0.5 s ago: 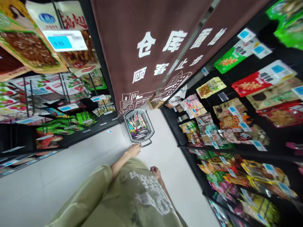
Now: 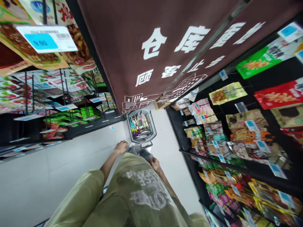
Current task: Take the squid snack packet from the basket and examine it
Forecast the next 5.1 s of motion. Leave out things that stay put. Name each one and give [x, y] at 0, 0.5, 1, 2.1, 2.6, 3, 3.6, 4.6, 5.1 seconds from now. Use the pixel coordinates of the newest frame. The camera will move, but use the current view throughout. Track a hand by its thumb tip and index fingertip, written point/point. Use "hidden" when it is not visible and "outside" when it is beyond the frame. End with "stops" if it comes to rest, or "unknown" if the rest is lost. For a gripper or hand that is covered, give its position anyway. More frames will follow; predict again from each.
white and purple squid snack packet: hidden hidden hidden hidden [144, 137] [144, 138] [121, 158] [116, 190] [116, 193]
right hand: [149, 158]/[149, 161] [163, 149]/[162, 150] [177, 134]/[178, 135] [149, 136]/[148, 135] [147, 138]/[146, 136] [148, 140]/[150, 140] [131, 155]/[134, 154] [132, 188]/[123, 193] [127, 184]/[120, 175]

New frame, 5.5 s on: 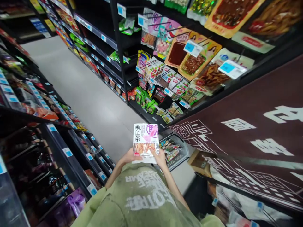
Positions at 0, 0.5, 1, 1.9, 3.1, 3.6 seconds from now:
left hand: [143, 159]/[144, 149] [144, 148]/[144, 147] [144, 148]/[142, 147] [141, 147]/[139, 144] [136, 145]/[137, 150] [135, 146]/[137, 148]
right hand: [151, 150]/[151, 149] [156, 148]/[155, 153] [154, 151]/[153, 151] [150, 152]/[151, 148] [155, 147]/[154, 155] [155, 148]/[152, 155]

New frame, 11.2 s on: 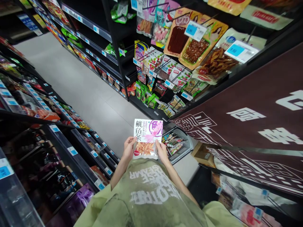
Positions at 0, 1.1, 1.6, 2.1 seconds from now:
white and purple squid snack packet: [147, 139] [149, 140] [150, 140] [173, 145]
left hand: [137, 137]/[135, 139] [139, 138]/[138, 140] [140, 139]/[139, 140] [143, 137]/[147, 139]
right hand: [156, 141]/[156, 147] [159, 140]/[156, 144] [161, 141]/[160, 145] [164, 142]/[161, 143]

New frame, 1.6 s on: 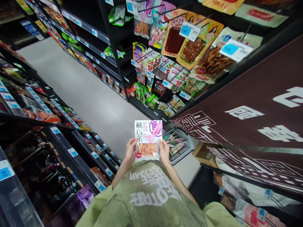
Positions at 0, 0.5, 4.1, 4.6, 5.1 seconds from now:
white and purple squid snack packet: [148, 140] [172, 145] [111, 110] [99, 99] [105, 62]
left hand: [138, 139]/[137, 141] [141, 138]/[145, 139] [95, 111]/[101, 116] unknown
right hand: [160, 141]/[159, 145] [162, 142]/[160, 143] [119, 103]/[121, 108] [104, 89]/[106, 95] [110, 48]/[110, 54]

